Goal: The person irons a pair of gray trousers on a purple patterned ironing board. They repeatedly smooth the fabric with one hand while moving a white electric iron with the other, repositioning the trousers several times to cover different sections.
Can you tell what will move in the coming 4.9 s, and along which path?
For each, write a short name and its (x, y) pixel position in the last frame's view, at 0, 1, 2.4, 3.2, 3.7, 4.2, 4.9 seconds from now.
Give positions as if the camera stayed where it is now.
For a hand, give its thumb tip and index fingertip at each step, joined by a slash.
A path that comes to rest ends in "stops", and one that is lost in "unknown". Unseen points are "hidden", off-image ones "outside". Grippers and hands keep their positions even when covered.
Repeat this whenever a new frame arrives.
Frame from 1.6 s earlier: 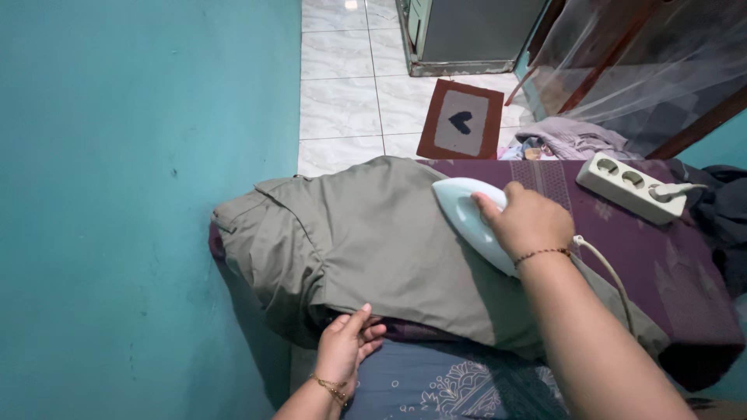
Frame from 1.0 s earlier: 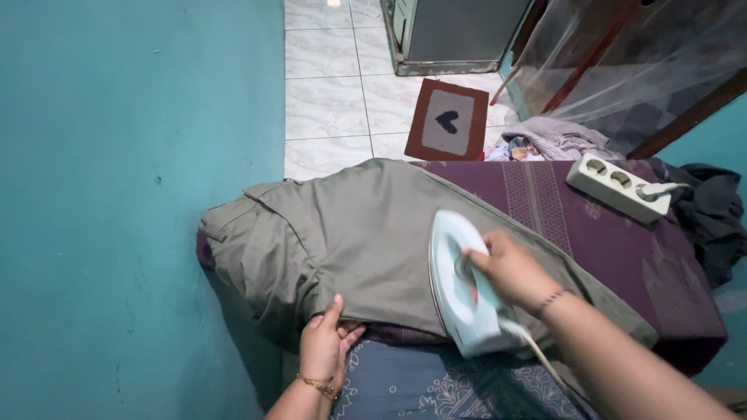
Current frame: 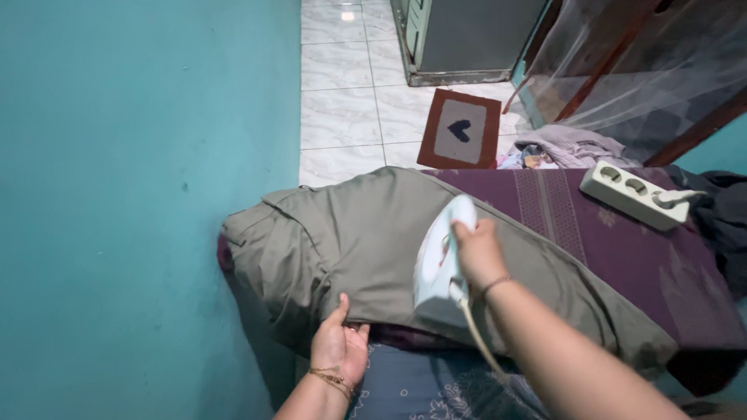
white electric iron: (445, 264) (453, 232) (447, 254) (484, 277) (437, 291) (450, 316) (415, 329)
gray trousers: (385, 254) (386, 255) (388, 258) (391, 252) stops
left hand: (342, 294)/(351, 289) (342, 296)/(349, 291) (343, 293)/(349, 288) (331, 291)/(340, 286) (330, 294)/(335, 299) stops
right hand: (453, 219)/(460, 226) (465, 188)/(473, 193) (453, 210)/(450, 219) (484, 266)/(502, 255) (429, 285)/(453, 273) (442, 309)/(472, 304) (405, 328)/(440, 322)

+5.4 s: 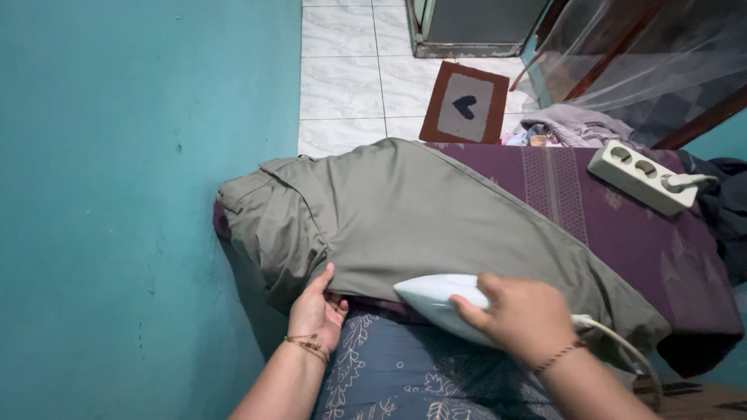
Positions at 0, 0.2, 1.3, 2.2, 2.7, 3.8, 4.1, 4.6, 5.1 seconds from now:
white electric iron: (460, 306) (417, 303) (497, 200) (443, 221) (467, 285) (445, 302) (439, 263) (460, 236) (475, 211)
gray trousers: (394, 226) (394, 226) (396, 228) (379, 228) (394, 224) (394, 225) (397, 221) (387, 227) (392, 229)
left hand: (329, 266)/(335, 267) (331, 267)/(335, 269) (360, 277)/(373, 282) (322, 272)/(338, 274) (322, 270)/(338, 270) (322, 267)/(334, 282) (322, 269)/(335, 279) (341, 269)/(348, 286) (336, 271)/(349, 277)
right hand: (453, 302)/(481, 292) (413, 303)/(445, 294) (488, 168)/(516, 176) (434, 205)/(456, 195) (466, 279)/(494, 272) (443, 300)/(474, 294) (433, 254)/(461, 245) (452, 219)/(476, 215) (464, 188)/(492, 189)

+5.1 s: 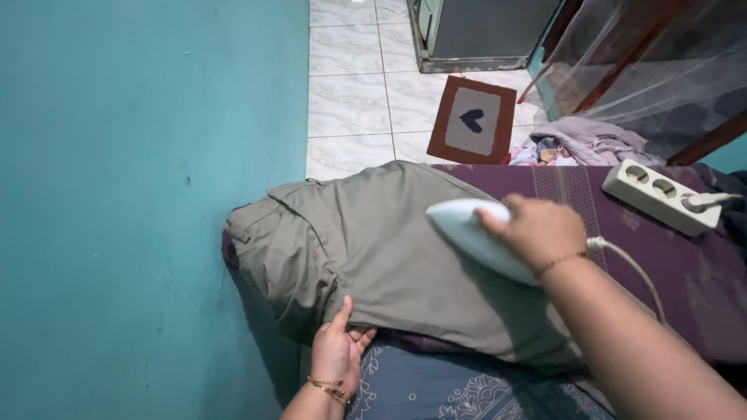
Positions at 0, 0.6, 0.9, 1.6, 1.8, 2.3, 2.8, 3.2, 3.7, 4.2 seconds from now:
white electric iron: (488, 236) (466, 270) (522, 220) (642, 266) (684, 271) (722, 274) stops
gray trousers: (403, 254) (395, 245) (409, 249) (435, 256) (440, 253) (462, 253) (454, 227) (450, 224) (438, 235) (421, 263)
left hand: (346, 298)/(360, 304) (366, 301)/(379, 309) (395, 313)/(394, 323) (377, 279)/(410, 270) (411, 368)/(408, 374) (403, 160)/(394, 155) (289, 85)/(267, 93) (356, 165)/(338, 138) (297, 245)/(314, 226) (342, 263)/(337, 252)
right hand: (477, 213)/(506, 214) (465, 257)/(492, 249) (511, 193)/(542, 199) (650, 232)/(679, 245) (696, 233)/(727, 250) (686, 346)/(697, 323) (713, 330)/(709, 320) (687, 300)/(698, 299) (669, 388)/(656, 400) (717, 379)/(714, 408)

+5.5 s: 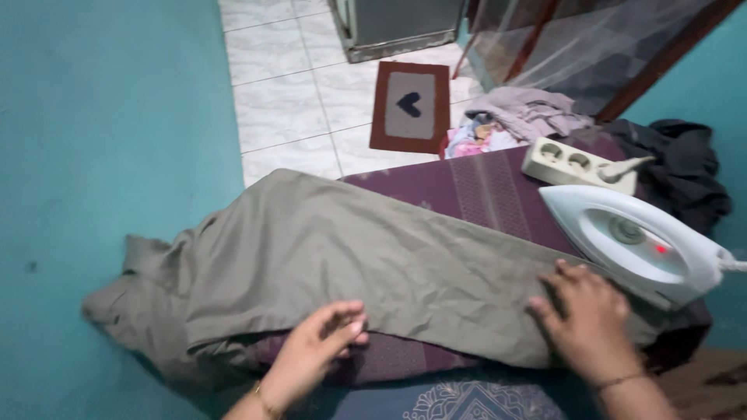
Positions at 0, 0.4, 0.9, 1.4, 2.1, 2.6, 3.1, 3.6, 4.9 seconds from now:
white electric iron: (635, 243) (628, 230) (403, 259) (387, 239) (366, 219) (360, 288) (432, 307) (360, 322) (338, 335)
gray trousers: (350, 259) (350, 259) (311, 263) (300, 259) (304, 262) (304, 255) (318, 259) (318, 260) (325, 263)
left hand: (355, 326)/(362, 311) (275, 325)/(277, 309) (247, 305)/(274, 295) (260, 302)/(282, 306) (279, 304)/(287, 329) (260, 304)/(272, 334) (240, 304)/(258, 342) (232, 308)/(250, 340) (224, 308)/(242, 323)
right hand: (535, 302)/(546, 284) (603, 225)/(625, 214) (390, 261)/(413, 236) (364, 228)/(389, 203) (340, 210)/(371, 193) (341, 289)/(369, 264) (413, 312)/(441, 282) (336, 333)/(366, 310) (314, 351)/(347, 330)

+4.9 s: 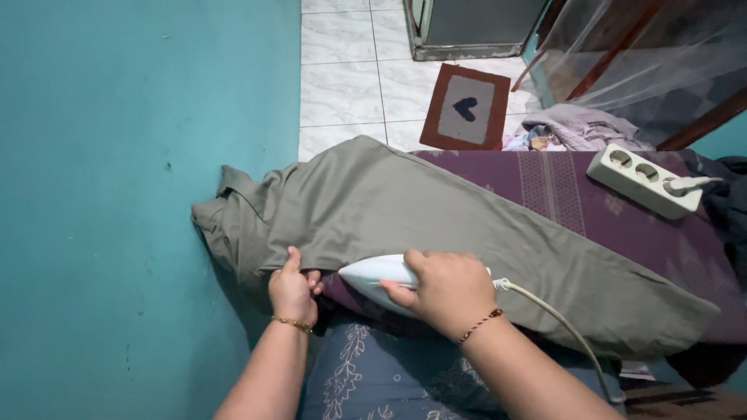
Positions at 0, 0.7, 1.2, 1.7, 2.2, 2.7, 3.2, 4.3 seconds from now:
white electric iron: (394, 283) (552, 256) (500, 226) (455, 193) (436, 185) (460, 219) (491, 226) (409, 159)
left hand: (291, 243)/(304, 260) (337, 251)/(341, 272) (316, 245)/(337, 265) (319, 248)/(342, 269) (316, 246)/(337, 270) (317, 246)/(337, 270) (315, 247)/(334, 267) (314, 248)/(336, 273)
right hand: (385, 284)/(416, 273) (542, 240)/(574, 236) (496, 209)/(525, 200) (442, 171)/(473, 165) (423, 167)/(452, 156) (447, 200)/(477, 193) (483, 208)/(514, 205) (398, 143)/(426, 139)

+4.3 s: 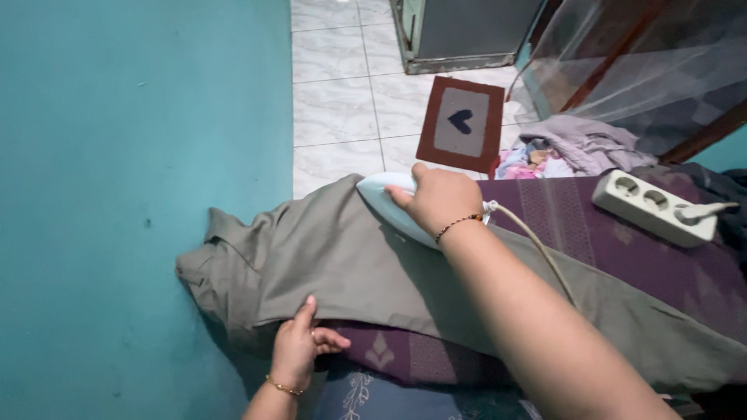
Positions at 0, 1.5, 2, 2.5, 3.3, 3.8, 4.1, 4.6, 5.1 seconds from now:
white electric iron: (404, 207) (475, 357) (455, 305) (473, 307) (405, 288) (508, 249) (470, 312) (588, 285) (684, 299)
gray trousers: (376, 266) (389, 262) (378, 264) (384, 261) (380, 243) (384, 261) (385, 259) (408, 266) (408, 262)
left hand: (309, 299)/(333, 324) (305, 296)/(324, 302) (302, 296)/(324, 303) (304, 297)/(323, 302) (304, 296)/(326, 304) (303, 297)/(325, 304) (307, 298)/(322, 304) (293, 280)/(322, 262) (352, 312)/(364, 323)
right hand: (392, 192)/(421, 184) (468, 352)/(501, 339) (442, 297)/(475, 283) (467, 304)/(493, 284) (397, 287)/(424, 264) (496, 227)/(531, 224) (465, 307)/(494, 285) (584, 264)/(619, 265) (686, 270)/(733, 275)

